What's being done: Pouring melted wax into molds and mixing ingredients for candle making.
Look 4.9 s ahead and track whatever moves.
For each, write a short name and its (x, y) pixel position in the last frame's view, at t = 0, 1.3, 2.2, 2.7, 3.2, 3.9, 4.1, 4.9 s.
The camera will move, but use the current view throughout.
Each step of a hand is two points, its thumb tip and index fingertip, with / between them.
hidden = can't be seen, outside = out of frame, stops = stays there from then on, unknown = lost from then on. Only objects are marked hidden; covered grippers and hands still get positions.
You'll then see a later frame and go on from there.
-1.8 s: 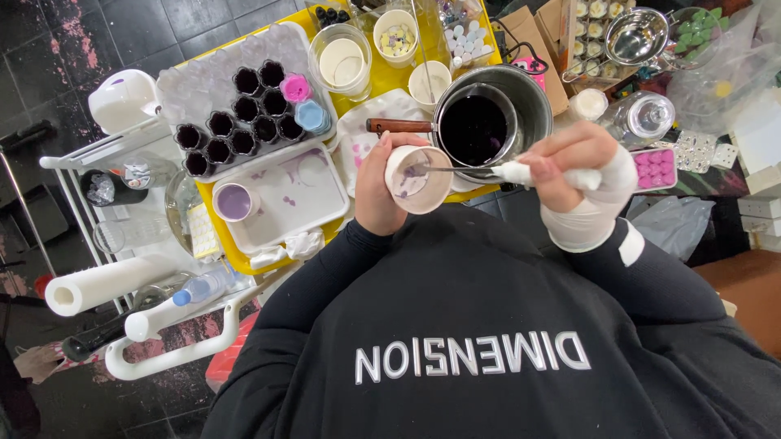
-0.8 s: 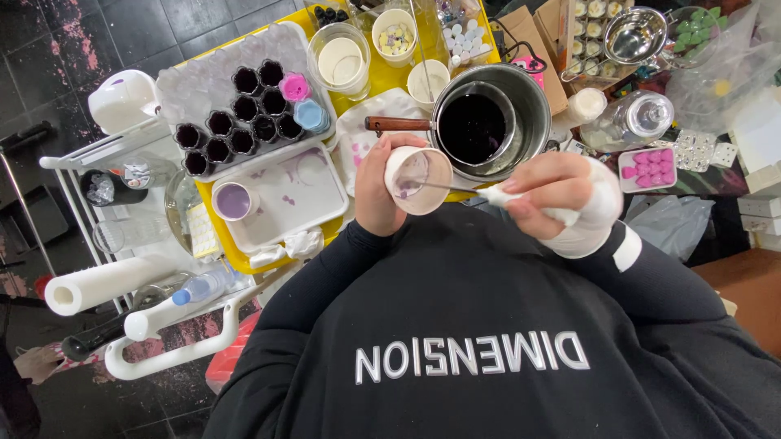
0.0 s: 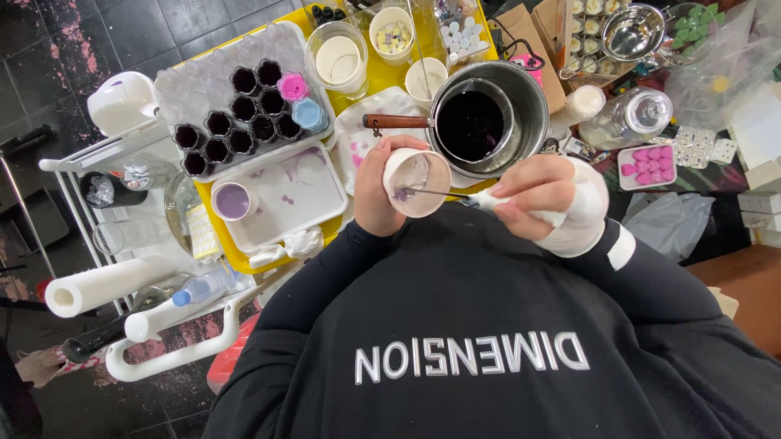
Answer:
white paper cup with wax residue: (416, 182) (403, 176) (407, 178) (408, 175) (405, 158) (410, 157) (412, 164) (415, 167)
white-handled metal spatula: (483, 199) (476, 184) (485, 198) (492, 192) (510, 180) (468, 178) stops
left hand: (382, 141)/(419, 145) (345, 155)/(391, 139) (354, 146)/(401, 141) (352, 158)/(392, 139) (342, 137)/(394, 126) (362, 141)/(398, 132) (368, 142)/(400, 137) (365, 143)/(402, 140)
right hand: (493, 206)/(516, 205) (508, 173)/(513, 181) (500, 202)/(519, 206) (500, 208)/(522, 211) (558, 173)/(568, 178) (461, 201)/(482, 198) (468, 196)/(486, 193) (465, 207)/(487, 203)

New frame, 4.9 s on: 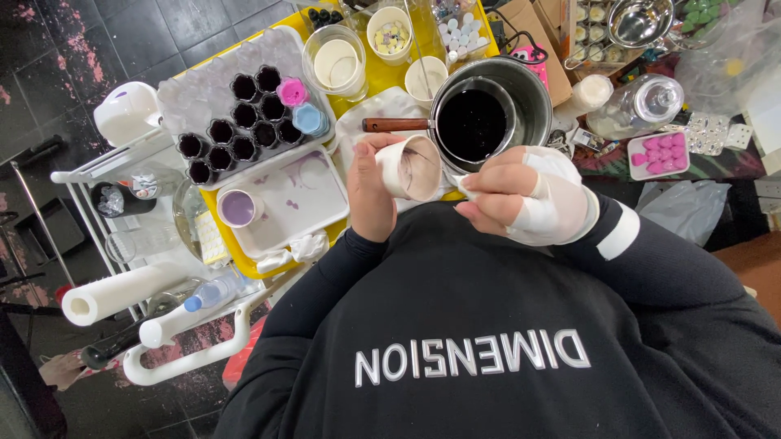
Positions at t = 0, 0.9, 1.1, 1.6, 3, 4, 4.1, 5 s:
white paper cup with wax residue: (409, 168) (407, 170) (403, 168) (379, 195) (348, 191) (365, 172) stops
white-handled metal spatula: (463, 183) (472, 186) (465, 199) (591, 120) (515, 123) (495, 116) (497, 124) (470, 130)
left hand: (358, 146)/(396, 142) (359, 150)/(394, 136) (354, 151)/(388, 135) (338, 157)/(380, 155) (380, 197)/(329, 174) (391, 185)/(331, 168) (395, 188)/(324, 166) (371, 155)/(340, 121)
right hand: (458, 208)/(479, 203) (471, 204)/(488, 204) (466, 212)/(486, 212) (667, 85)/(664, 90) (521, 128)/(529, 121) (506, 119)/(505, 107) (509, 121)/(508, 111) (481, 140)/(480, 125)

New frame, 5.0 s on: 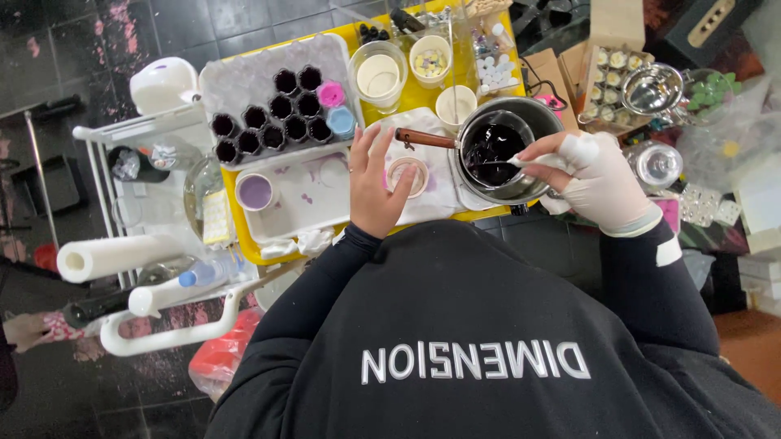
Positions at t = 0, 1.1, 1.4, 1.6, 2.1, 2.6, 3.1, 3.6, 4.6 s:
white-handled metal spatula: (515, 161) (538, 145) (541, 155) (518, 151) (521, 164) (555, 158) (564, 152) (546, 151) (566, 124)
small steel saucepan with wooden handle: (495, 149) (496, 147) (488, 148) (488, 148) (489, 149) (492, 148) (495, 151) (495, 146) (507, 135)
left hand: (411, 168)/(389, 131) (414, 139)/(414, 124) (411, 139)/(409, 128) (410, 137)/(408, 127) (410, 138)/(408, 126) (411, 138)/(409, 126) (439, 156)/(416, 144) (432, 151)/(415, 154) (427, 163)/(410, 175)
right hand: (524, 172)/(525, 158) (554, 151)/(561, 142) (565, 153)/(563, 143) (537, 158)/(534, 148) (542, 175)/(538, 167) (585, 165)/(591, 159) (590, 159)/(597, 151) (570, 154)/(567, 143) (606, 125)/(620, 123)

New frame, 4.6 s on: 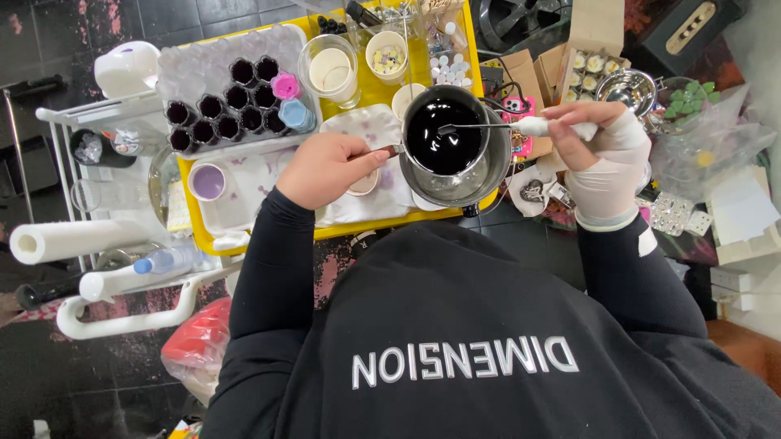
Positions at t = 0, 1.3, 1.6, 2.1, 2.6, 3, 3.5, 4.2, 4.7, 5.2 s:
white-handled metal spatula: (520, 126) (497, 138) (493, 143) (484, 129) (496, 120) (521, 136) (514, 148) (433, 144) (295, 126) (181, 40)
small steel saucepan with wooden handle: (445, 132) (428, 149) (419, 149) (395, 129) (418, 100) (459, 138) (440, 164) (388, 150) (283, 116) (171, 42)
left hand: (384, 157)/(369, 169) (365, 165)/(355, 171) (358, 160)/(345, 168) (334, 137)/(313, 152) (351, 115)/(333, 127) (396, 145)/(381, 152) (376, 165)/(357, 171) (324, 176)/(311, 188) (230, 162)/(236, 175) (142, 100)/(163, 120)
right hand: (557, 128)/(571, 126) (530, 144)/(541, 135) (526, 150)/(538, 140) (514, 140)/(527, 130) (529, 133)/(545, 131) (559, 147)/(574, 143) (551, 159)/(563, 158) (450, 162)/(461, 153) (313, 138)/(306, 116) (195, 46)/(187, 22)

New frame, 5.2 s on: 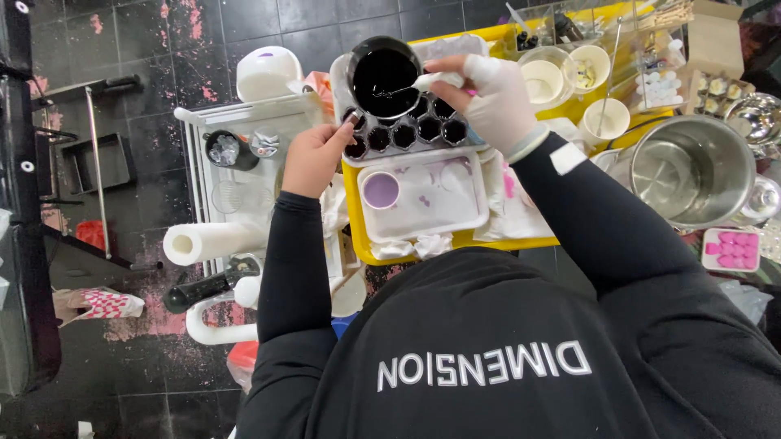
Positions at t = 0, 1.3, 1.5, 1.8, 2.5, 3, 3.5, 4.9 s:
white-handled metal spatula: (422, 83) (407, 75) (408, 77) (412, 80) (414, 81) (414, 80) (413, 81) (394, 84)
small steel saucepan with wooden handle: (384, 78) (369, 78) (369, 76) (373, 75) (374, 74) (372, 73) (371, 73) (352, 76)
left hand: (347, 127)/(351, 144) (345, 120)/(340, 125) (347, 119)/(341, 123) (349, 118)/(344, 123) (350, 117)/(345, 121) (349, 118)/(343, 119) (348, 117)/(343, 121) (333, 121)/(328, 123)
right hand: (434, 89)/(432, 68) (416, 84)/(414, 73) (417, 88)/(416, 78) (421, 89)/(419, 79) (424, 90)/(422, 79) (425, 90)/(423, 80) (424, 90)/(422, 80) (406, 92)/(404, 82)

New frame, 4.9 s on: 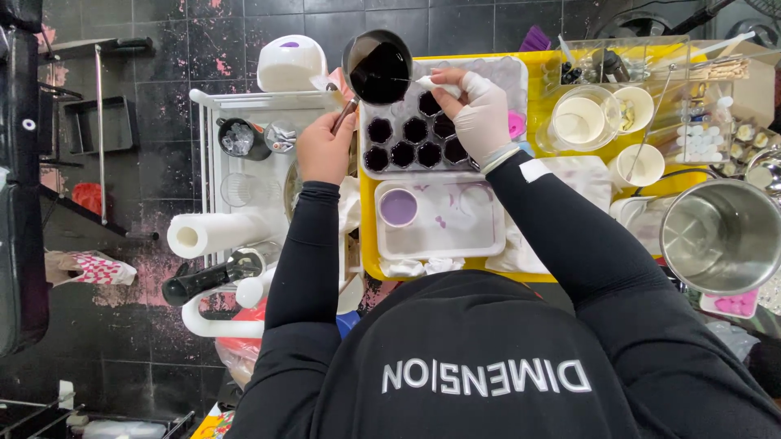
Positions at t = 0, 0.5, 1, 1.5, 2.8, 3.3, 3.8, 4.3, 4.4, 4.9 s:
white-handled metal spatula: (423, 82) (427, 83) (427, 79) (430, 76) (406, 75) stops
small steel saucepan with wooden handle: (377, 67) (377, 67) (376, 67) (376, 67) (344, 67) (344, 67) (345, 64) stops
left hand: (352, 116)/(346, 117) (352, 117)/(346, 117) (352, 116)/(346, 117) (350, 116)/(345, 117) (325, 118)/(321, 121) (326, 119)/(319, 120) stops
right hand: (436, 92)/(435, 81) (440, 94)/(437, 83) (440, 93)/(438, 80) (442, 93)/(439, 80) (419, 89)/(416, 79) stops

